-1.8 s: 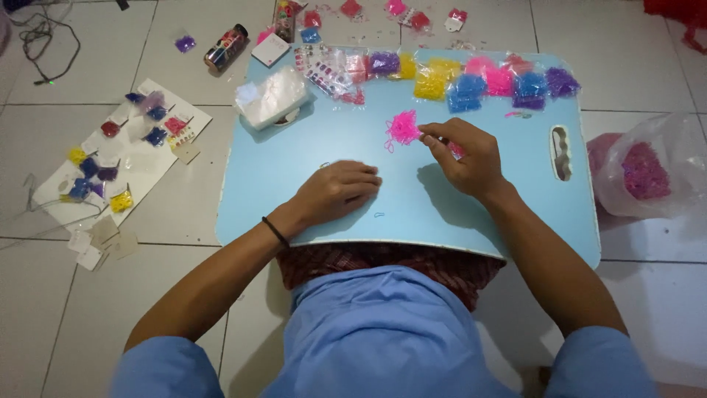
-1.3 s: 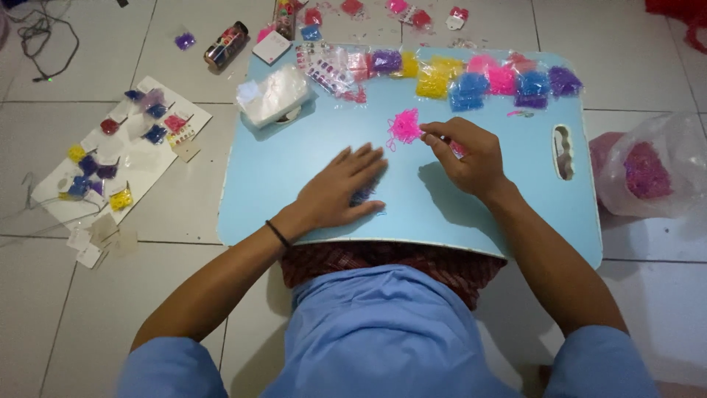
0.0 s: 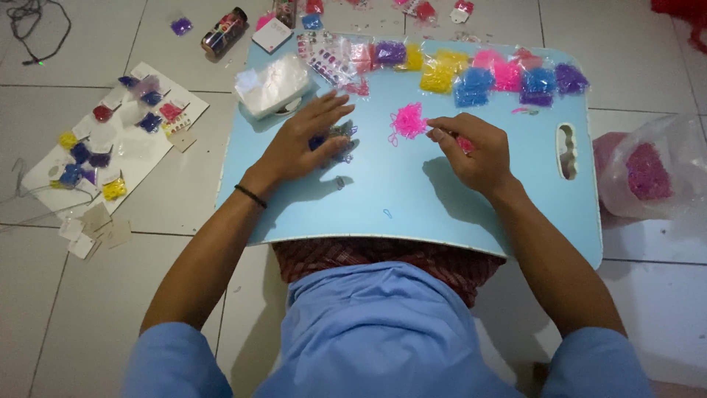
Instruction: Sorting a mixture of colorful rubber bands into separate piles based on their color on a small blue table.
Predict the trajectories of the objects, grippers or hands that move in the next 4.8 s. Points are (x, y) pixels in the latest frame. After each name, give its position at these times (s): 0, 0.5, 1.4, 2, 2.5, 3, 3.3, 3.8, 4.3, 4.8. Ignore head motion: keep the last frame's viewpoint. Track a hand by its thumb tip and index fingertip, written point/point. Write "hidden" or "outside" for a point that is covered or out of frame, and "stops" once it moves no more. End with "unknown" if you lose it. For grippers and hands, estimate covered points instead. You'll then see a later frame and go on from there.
pile of blue, purple and yellow rubber bands: (335, 142) (326, 147) (336, 146) (331, 156) (329, 158) (327, 149) (333, 153) (332, 148) (332, 143) (327, 145)
left hand: (346, 143)/(355, 109) (384, 244)/(398, 198) (357, 163)/(365, 124) (362, 159)/(366, 138) (357, 156)/(361, 144) (347, 145)/(347, 137) (360, 156)/(362, 130) (343, 140)/(350, 133) (341, 139)/(337, 138) (338, 130)/(329, 146)

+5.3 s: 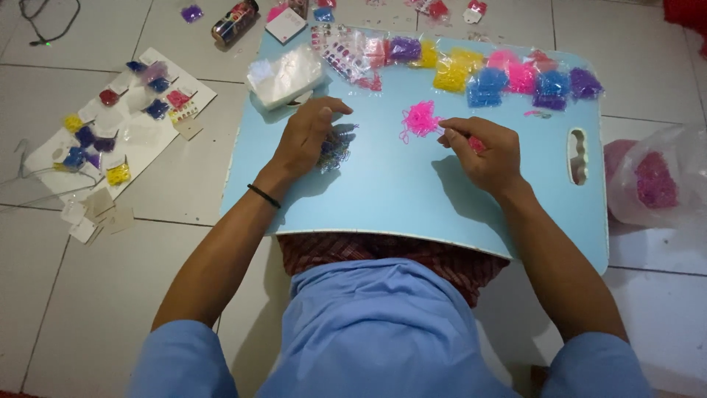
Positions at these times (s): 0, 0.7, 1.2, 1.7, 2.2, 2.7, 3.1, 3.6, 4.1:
pile of pink rubber bands: (421, 118) (421, 118) (421, 118) (428, 114) (426, 110) (415, 109) (404, 106) (404, 74) hidden
left hand: (322, 108)/(350, 110) (325, 114)/(353, 119) (359, 157)/(362, 136) (410, 160)/(440, 111) (422, 135)/(439, 110) (368, 81)/(376, 54) (358, 71)/(368, 46) (359, 70)/(348, 88) (361, 82)/(345, 86)
right hand: (451, 129)/(441, 125) (450, 131)/(441, 126) (497, 95)/(489, 92) (475, 170)/(472, 130) (495, 145)/(495, 113) (410, 148)/(426, 103) (392, 133)/(393, 104) (389, 115)/(382, 94) (395, 130)/(388, 111)

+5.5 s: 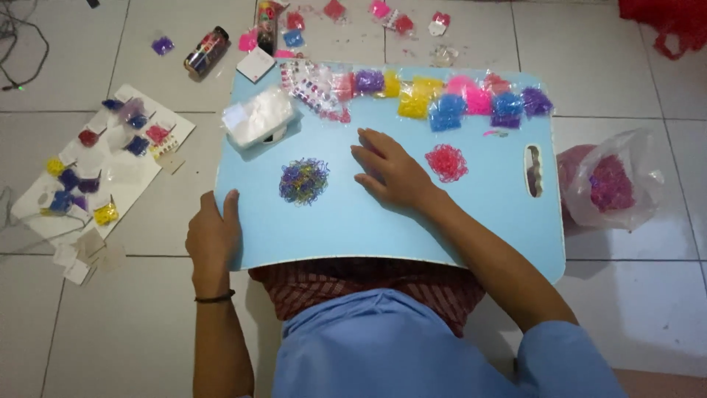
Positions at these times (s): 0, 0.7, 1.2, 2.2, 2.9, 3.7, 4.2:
pile of blue, purple and yellow rubber bands: (304, 180) (304, 180) (304, 180) (323, 194) (317, 197) stops
pile of pink rubber bands: hidden (383, 171) (383, 171) (383, 171) (388, 164) (394, 164) (397, 165)
left hand: (231, 192)/(215, 199) (217, 220)/(212, 230) (243, 206)/(221, 188) (337, 202)/(344, 182) (406, 175)/(395, 143) (410, 174)/(418, 156) (389, 173)/(395, 168)
right hand: (356, 176)/(352, 151) (396, 173)/(389, 146) (522, 221)/(521, 199) (460, 217)/(458, 202) (431, 180)/(432, 152) (424, 178)/(418, 161) (438, 168)/(435, 148)

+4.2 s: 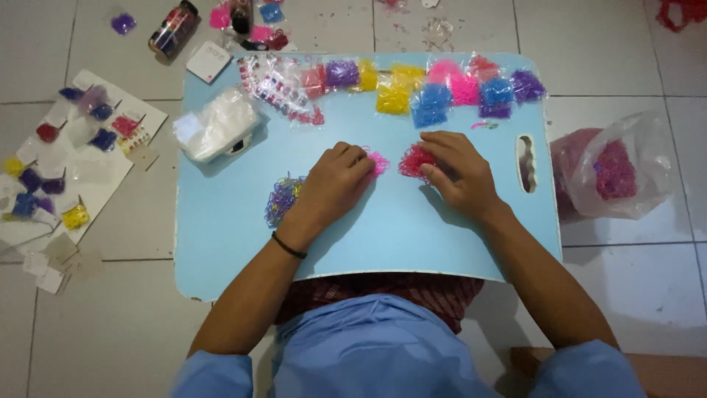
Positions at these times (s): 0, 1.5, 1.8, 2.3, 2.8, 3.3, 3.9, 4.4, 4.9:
pile of blue, purple and yellow rubber bands: (285, 201) (302, 190) (302, 187) (293, 182) (271, 154) (267, 172) stops
left hand: (369, 172)/(375, 166) (322, 205)/(321, 179) (320, 200)/(323, 178) (314, 195)/(313, 187) (297, 161)/(290, 156) (316, 234)/(336, 225) (295, 212)/(326, 224) (304, 214)/(325, 212) (299, 215)/(298, 206)
right hand: (421, 166)/(418, 144) (421, 165)/(422, 144) (423, 166)/(424, 145) (425, 165)/(426, 146) (425, 160)/(424, 143) (428, 159)/(426, 143) (432, 155)/(429, 139) (435, 151)/(431, 137) (631, 91)/(637, 82)

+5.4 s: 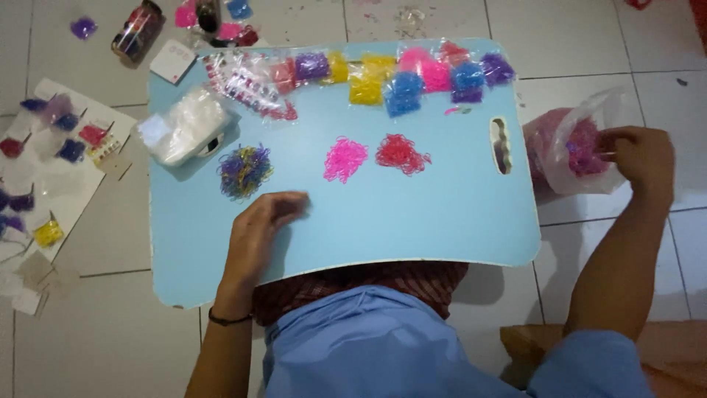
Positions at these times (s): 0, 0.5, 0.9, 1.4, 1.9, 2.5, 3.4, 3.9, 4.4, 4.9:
bunch of mixed pink, purple and multicolored rubber bands: hidden hidden (576, 146) (620, 129) (629, 114) (339, 213) (354, 220) (363, 222) stops
left hand: (267, 202)/(298, 200) (266, 206)/(285, 194) (277, 214)/(293, 209) (280, 211)/(295, 205) (280, 212)/(292, 204) (279, 205)/(293, 197) (320, 221)/(323, 205) (356, 227)/(360, 207) (350, 223)/(350, 208) (356, 230)/(354, 221)
right hand: (619, 151)/(604, 140) (589, 148)/(587, 128) (571, 151)/(572, 143) (623, 126)/(625, 118) (650, 110)/(649, 99) (356, 220)/(336, 214) (373, 241)/(365, 216) (374, 233)/(368, 221) (370, 221)/(366, 211) (373, 220)/(370, 212)

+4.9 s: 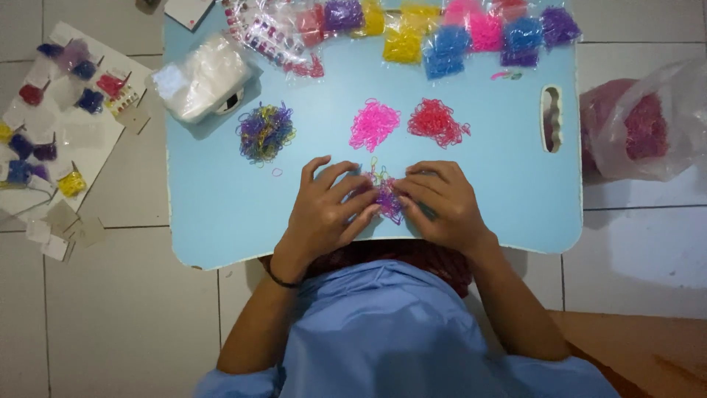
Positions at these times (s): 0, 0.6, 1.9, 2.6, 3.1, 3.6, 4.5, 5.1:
left hand: (379, 204)/(377, 195) (381, 214)/(371, 210) (386, 220)/(382, 205) (392, 220)/(394, 194) (393, 220)/(394, 174) (389, 203)/(390, 176) (375, 192)/(381, 175) (375, 189)/(381, 170)
right hand: (397, 194)/(395, 186) (392, 210)/(394, 207) (389, 212)/(389, 209) (414, 181)/(410, 176) (420, 183)/(402, 173) (404, 186)/(396, 178) (385, 179)/(388, 174) (450, 126)/(454, 123)

